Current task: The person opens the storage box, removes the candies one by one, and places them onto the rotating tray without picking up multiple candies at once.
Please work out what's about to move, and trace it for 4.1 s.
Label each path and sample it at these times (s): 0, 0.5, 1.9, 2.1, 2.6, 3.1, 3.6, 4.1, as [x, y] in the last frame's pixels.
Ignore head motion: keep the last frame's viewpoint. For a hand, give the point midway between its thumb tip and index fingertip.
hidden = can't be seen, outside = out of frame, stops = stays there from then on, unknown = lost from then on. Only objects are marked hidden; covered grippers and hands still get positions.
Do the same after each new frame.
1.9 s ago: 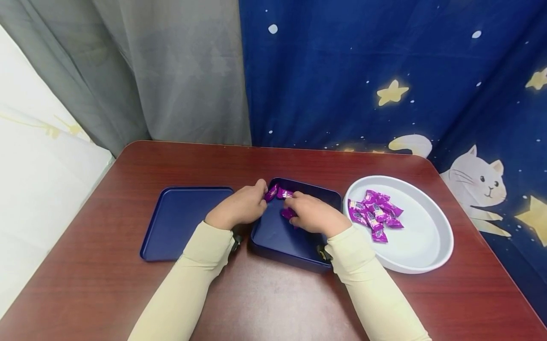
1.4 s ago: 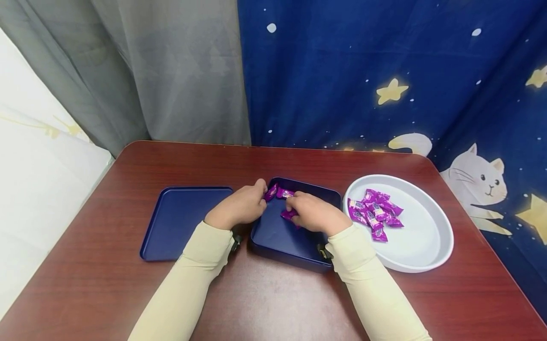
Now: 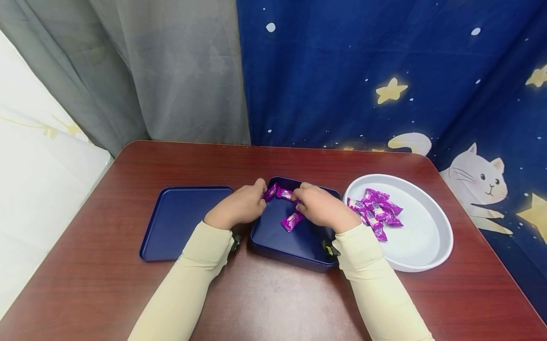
purple wrapped candy: [297, 202] [297, 205] [297, 206] [299, 205] [302, 202] [319, 197] [354, 196] [373, 200]
right hand: [290, 204] [291, 204] [292, 204] [294, 202] [297, 200] [315, 193] [352, 192] [369, 196]

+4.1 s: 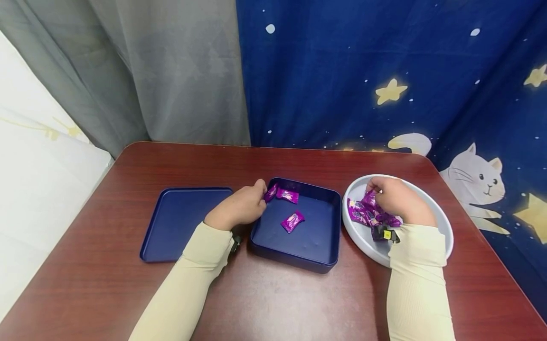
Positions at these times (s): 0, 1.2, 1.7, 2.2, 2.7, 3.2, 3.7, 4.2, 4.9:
purple wrapped candy: [371, 198] hidden hidden hidden [401, 201] stops
right hand: [368, 195] [368, 191] [363, 186] [354, 184] [333, 187] [318, 190] [298, 202] [290, 208] [283, 224]

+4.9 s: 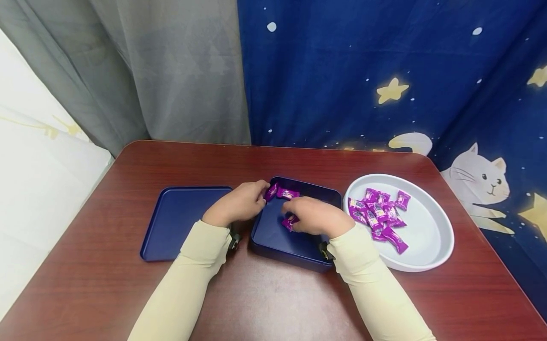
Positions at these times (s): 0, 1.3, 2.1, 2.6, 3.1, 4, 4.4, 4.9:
purple wrapped candy: [291, 222] [291, 221] [295, 216] [297, 215] [301, 210] [312, 203] [326, 200] [346, 196]
right hand: [283, 223] [289, 224] [288, 214] [290, 211] [295, 209] [307, 201] [321, 197] [343, 193]

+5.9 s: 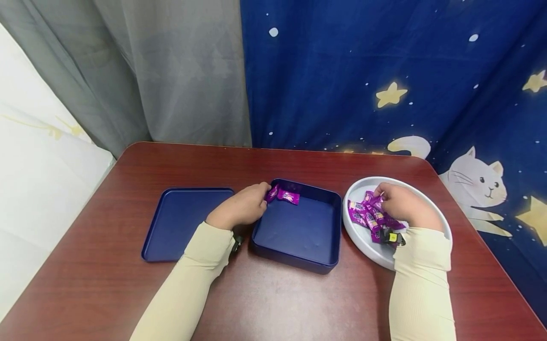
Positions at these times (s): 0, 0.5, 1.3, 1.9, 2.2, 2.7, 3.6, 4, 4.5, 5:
purple wrapped candy: [289, 196] [289, 196] [289, 196] [289, 196] [289, 196] [289, 196] [289, 196] [289, 196] [283, 194] [290, 209]
right hand: [375, 203] [375, 202] [371, 195] [363, 192] [355, 188] [333, 188] [289, 201] [279, 207] [278, 212] [286, 217]

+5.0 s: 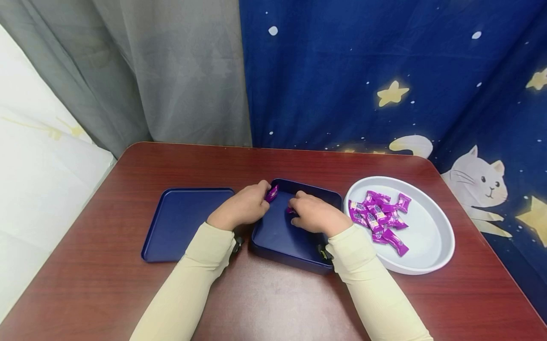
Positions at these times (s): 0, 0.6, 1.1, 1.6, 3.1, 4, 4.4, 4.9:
purple wrapped candy: [291, 210] [297, 215] [298, 217] [299, 215] [302, 211] [312, 206] [326, 202] [351, 196]
right hand: [287, 218] [290, 214] [295, 219] [295, 217] [298, 211] [308, 206] [322, 201] [347, 196]

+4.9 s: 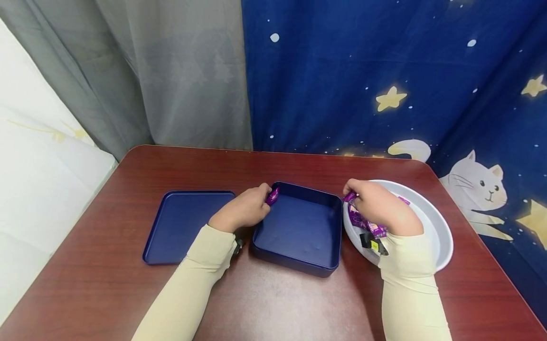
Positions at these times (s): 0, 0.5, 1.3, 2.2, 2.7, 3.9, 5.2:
purple wrapped candy: [350, 197] [375, 200] [381, 204] [382, 202] hidden hidden hidden
right hand: [347, 198] [371, 201] [376, 205] [377, 202] [374, 196] [338, 191] [278, 205]

